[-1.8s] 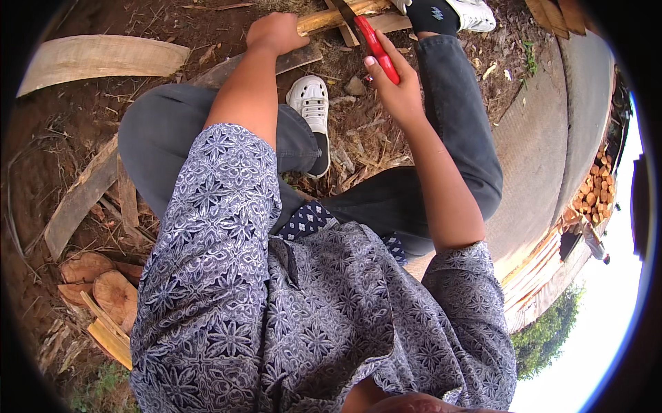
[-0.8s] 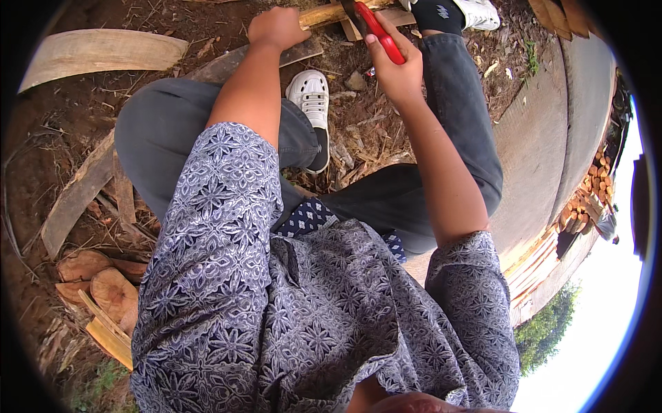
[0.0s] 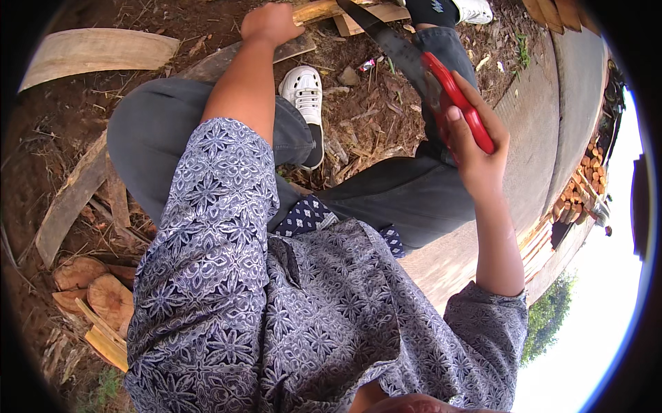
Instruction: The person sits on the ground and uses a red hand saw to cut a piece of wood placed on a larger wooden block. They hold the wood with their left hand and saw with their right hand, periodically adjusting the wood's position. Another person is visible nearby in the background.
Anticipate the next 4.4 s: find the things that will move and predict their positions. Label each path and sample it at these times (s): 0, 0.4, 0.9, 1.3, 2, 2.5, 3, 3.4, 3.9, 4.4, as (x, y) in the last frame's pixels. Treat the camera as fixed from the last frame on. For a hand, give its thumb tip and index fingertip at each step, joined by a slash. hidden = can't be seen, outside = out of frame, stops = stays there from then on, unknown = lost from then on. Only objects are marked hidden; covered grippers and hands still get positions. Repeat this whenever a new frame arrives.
red-handled hand saw: (422, 70) (358, 8) outside (359, 15) (356, 16) (430, 95) (367, 35) (372, 38) (367, 27) (372, 24)
narrow yellowish wood piece: (323, 9) (325, 9) (331, 9) (337, 22) (332, 17) (334, 14) (334, 17) (339, 18) (334, 14) (338, 6)
left hand: (302, 28)/(288, 20) (302, 30)/(290, 16) (305, 31)/(292, 17) (316, 49)/(300, 36) (304, 44)/(292, 30) (306, 41)/(292, 27) (307, 40)/(293, 27) (306, 42)/(294, 29) (314, 39)/(297, 30) (304, 24)/(297, 12)
right hand: (442, 100)/(447, 70) (354, 12)/outside (365, 13)/outside (369, 39)/(377, 21) (362, 47)/(372, 25) (452, 144)/(460, 110) (372, 68)/(383, 45) (375, 77)/(385, 52) (381, 70)/(389, 45) (377, 69)/(391, 43)

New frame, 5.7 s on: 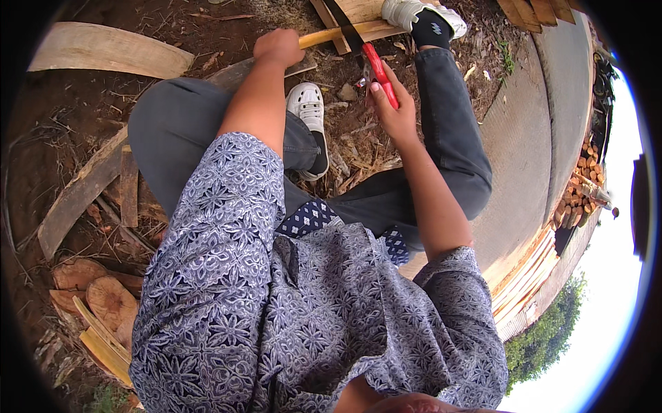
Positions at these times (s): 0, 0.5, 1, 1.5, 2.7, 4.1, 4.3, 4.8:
red-handled hand saw: (364, 47) (365, 59) (372, 74) (395, 73) (381, 51) (407, 106) (406, 85) (368, 53)
right hand: (372, 85)/(380, 63) (370, 98)/(381, 71) (386, 116)/(394, 90) (412, 110)/(419, 89) (391, 79)/(395, 60) (423, 145)/(429, 120) (421, 115)/(426, 92) (377, 92)/(385, 68)

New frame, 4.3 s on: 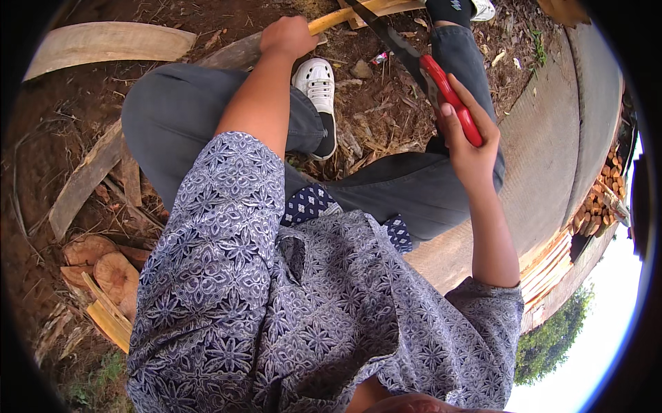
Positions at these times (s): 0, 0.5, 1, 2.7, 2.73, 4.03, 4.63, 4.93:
red-handled hand saw: (420, 64) (378, 28) (386, 38) (411, 83) (418, 91) (381, 37) (430, 97) (450, 71)
right hand: (436, 99)/(443, 73) (388, 71)/(398, 45) (395, 97)/(406, 67) (425, 129)/(437, 100) (433, 136)/(446, 106) (389, 75)/(399, 52) (454, 147)/(462, 120) (483, 110)/(483, 84)

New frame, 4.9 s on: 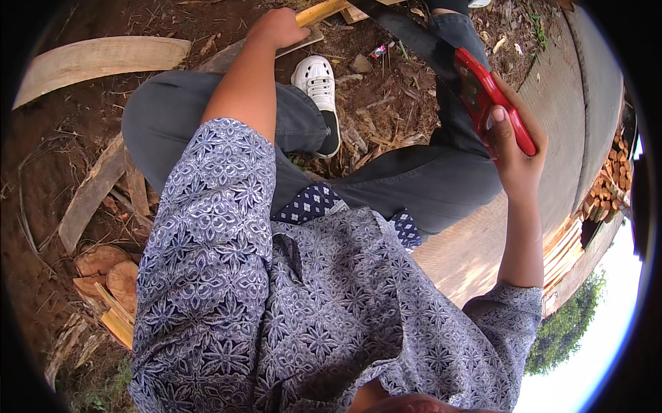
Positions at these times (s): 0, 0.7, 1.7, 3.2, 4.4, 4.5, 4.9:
red-handled hand saw: (450, 62) (382, 30) (376, 13) (382, 16) (411, 74) (412, 55) (380, 20)
left hand: (302, 32)/(293, 22) (306, 34)/(296, 26) (306, 35)/(296, 29) (302, 32)/(290, 8) (301, 32)/(289, 14) stops
right hand: (486, 102)/(485, 74) (396, 74)/(405, 46) (393, 48)/(398, 26) (403, 53)/(406, 34) (426, 116)/(432, 91) (429, 97)/(433, 74) (396, 51)/(399, 31)

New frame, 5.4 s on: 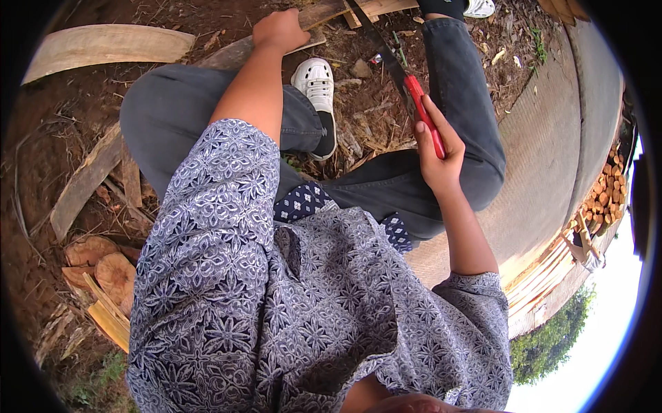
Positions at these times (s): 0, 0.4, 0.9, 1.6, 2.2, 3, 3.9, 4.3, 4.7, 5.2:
red-handled hand saw: (407, 78) (397, 36) (383, 24) (380, 23) (381, 23) (381, 26) stops
right hand: (422, 121)/(428, 96) (415, 70)/(418, 52) (391, 48)/(393, 31) (388, 46)/(390, 31) (389, 43)/(391, 28) (384, 45)/(388, 27) (400, 55)/(401, 37) (398, 52)/(399, 36) (396, 51)/(396, 35) (394, 48)/(396, 32)

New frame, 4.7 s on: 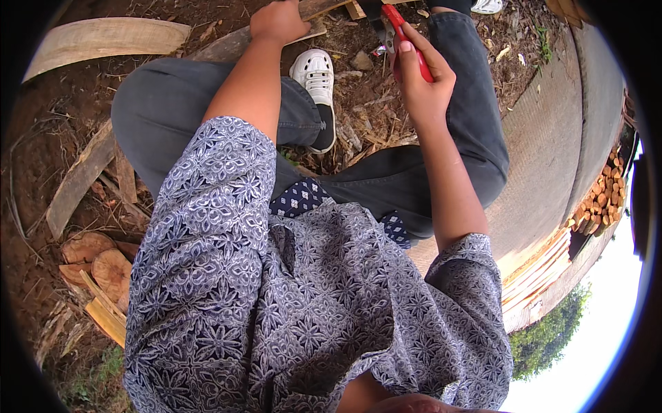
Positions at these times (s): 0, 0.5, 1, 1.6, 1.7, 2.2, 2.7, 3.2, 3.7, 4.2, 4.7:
red-handled hand saw: (392, 21) (389, 19) (388, 19) (393, 21) (394, 22) (417, 49) (389, 19) (388, 19) (394, 27) (420, 64) (402, 20)
right hand: (400, 45)/(401, 28) (398, 41)/(400, 25) (398, 41)/(399, 25) (392, 34)/(395, 17) (396, 39)/(399, 20) (436, 83)/(438, 60) (400, 41)/(400, 24) (396, 36)/(395, 20) (391, 40)/(392, 20) (437, 103)/(440, 74) (400, 31)/(407, 14)

